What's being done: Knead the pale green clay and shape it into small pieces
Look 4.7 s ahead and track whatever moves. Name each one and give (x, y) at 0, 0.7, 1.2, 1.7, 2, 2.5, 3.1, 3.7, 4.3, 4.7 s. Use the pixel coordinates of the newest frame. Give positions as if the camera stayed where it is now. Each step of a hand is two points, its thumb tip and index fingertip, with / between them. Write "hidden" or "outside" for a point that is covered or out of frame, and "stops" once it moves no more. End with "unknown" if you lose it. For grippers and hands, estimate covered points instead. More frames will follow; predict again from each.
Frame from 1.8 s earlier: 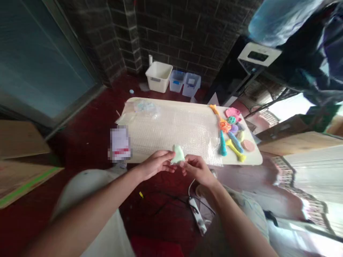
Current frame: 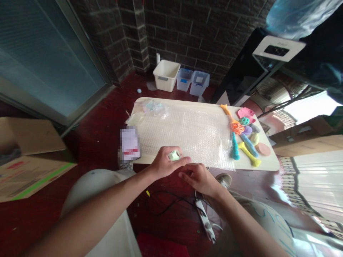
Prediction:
pale green clay in clear plastic wrapper: (174, 156) (181, 159) (186, 163) (183, 159) (183, 159) (182, 163) (182, 163) (186, 152) (186, 140) (185, 141)
left hand: (191, 161)/(180, 163) (193, 167)/(180, 168) (188, 167)/(184, 170) (191, 166)/(183, 166) (189, 168)/(184, 169) (187, 177)/(182, 174) (186, 176)/(182, 169) (191, 164)/(189, 155) (188, 144)/(185, 140) (191, 146)/(184, 139)
right hand: (181, 174)/(180, 177) (186, 167)/(184, 159) (185, 169)/(187, 171) (189, 159)/(188, 159) (186, 159)/(184, 158) (187, 169)/(183, 161) (188, 162)/(183, 161) (189, 158)/(187, 149) (188, 137)/(187, 138) (190, 137)/(184, 137)

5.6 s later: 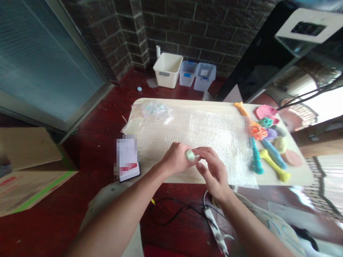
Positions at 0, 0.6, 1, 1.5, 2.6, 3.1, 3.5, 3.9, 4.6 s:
pale green clay in clear plastic wrapper: (190, 155) (189, 165) (188, 164) (188, 172) (190, 159) (189, 159) (192, 158) (188, 159) (193, 162)
left hand: (199, 160)/(192, 162) (193, 171)/(187, 172) (191, 170)/(188, 170) (192, 177)/(190, 177) (197, 165)/(192, 159) (194, 163)/(191, 158) (195, 161)/(191, 155) (192, 160)/(189, 158) (198, 162)/(193, 159)
right hand: (199, 163)/(192, 153) (192, 175)/(186, 162) (191, 176)/(184, 160) (187, 181)/(181, 170) (196, 170)/(191, 155) (194, 173)/(189, 155) (192, 169)/(190, 154) (192, 173)/(188, 157) (194, 173)/(190, 156)

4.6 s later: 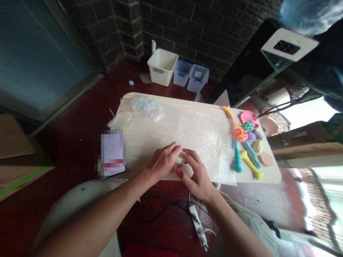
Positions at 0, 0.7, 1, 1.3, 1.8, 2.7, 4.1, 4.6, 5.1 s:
pale green clay in clear plastic wrapper: (179, 160) (175, 158) (177, 163) (180, 162) (178, 164) (179, 161) (179, 170) (175, 162) (184, 178)
left hand: (184, 160)/(180, 157) (183, 160)/(173, 155) (182, 161)/(178, 158) (181, 160)/(178, 161) (180, 167)/(179, 164) (181, 165)/(180, 159) (180, 171)/(178, 170) (181, 166)/(174, 168) (195, 194)/(195, 179)
right hand: (179, 170)/(176, 154) (179, 170)/(176, 155) (179, 174)/(176, 160) (182, 173)/(180, 159) (185, 175)/(180, 159) (185, 174)/(183, 159) (177, 181)/(173, 170) (188, 177)/(183, 163) (190, 175)/(189, 178)

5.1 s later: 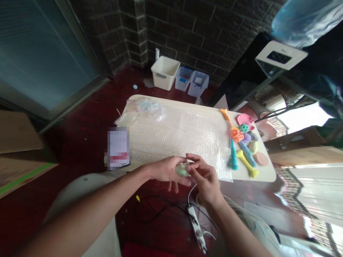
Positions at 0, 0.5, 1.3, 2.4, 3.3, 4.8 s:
pale green clay in clear plastic wrapper: (183, 170) (186, 166) (175, 178) (162, 187) (177, 199) (160, 166)
left hand: (192, 183)/(193, 172) (192, 159)/(189, 162) (179, 156)/(173, 172) (166, 166)/(162, 181) (192, 216)/(192, 186) (186, 173)/(163, 175)
right hand: (188, 167)/(187, 170) (195, 162)/(191, 165) (184, 193)/(178, 178) (168, 207)/(163, 183) (181, 211)/(171, 191) (199, 197)/(188, 189)

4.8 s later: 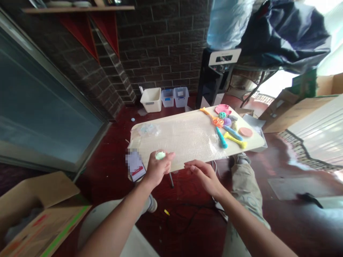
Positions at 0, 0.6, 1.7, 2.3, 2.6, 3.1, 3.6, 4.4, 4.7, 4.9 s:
pale green clay in clear plastic wrapper: (160, 156) (162, 149) (174, 147) (177, 150) (177, 148) (176, 145) (181, 147) (181, 150) stops
left hand: (175, 153)/(164, 162) (162, 139)/(165, 148) (177, 144)/(178, 147) (183, 145)/(180, 152) (183, 144)/(179, 150) (176, 143)/(175, 146) (182, 148)/(182, 145) (179, 146)/(179, 148) stops
right hand: (191, 166)/(185, 166) (180, 152)/(179, 148) (180, 156)/(180, 158) (184, 155)/(186, 162) (183, 154)/(185, 160) (184, 145)/(184, 151) (186, 146)/(187, 151) (185, 147)/(183, 148) (185, 147)/(185, 151) (186, 150)/(186, 152)

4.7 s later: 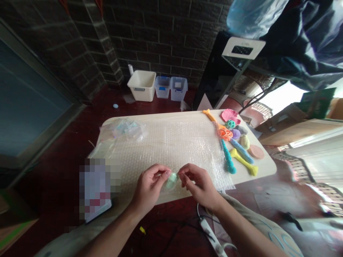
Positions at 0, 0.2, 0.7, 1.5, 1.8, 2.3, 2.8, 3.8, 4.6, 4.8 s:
pale green clay in clear plastic wrapper: (172, 181) (173, 179) (174, 182) (167, 184) (169, 183) (170, 181) (174, 173) (172, 172) (170, 170) (172, 166)
left hand: (171, 171)/(172, 173) (172, 172)/(173, 175) (173, 172)/(173, 176) (170, 172)/(170, 175) (172, 170)/(171, 173) (170, 171)/(170, 171) (176, 172)/(175, 164) (176, 174)/(172, 166) (170, 169)/(167, 163) (179, 177)/(177, 176)
right hand: (181, 175)/(180, 178) (182, 179)/(182, 181) (182, 180)/(184, 181) (173, 183)/(170, 186) (176, 179)/(171, 178) (177, 174)/(176, 180) (182, 167)/(180, 175) (183, 169)/(185, 181) (178, 176)/(181, 189) (179, 177)/(179, 187)

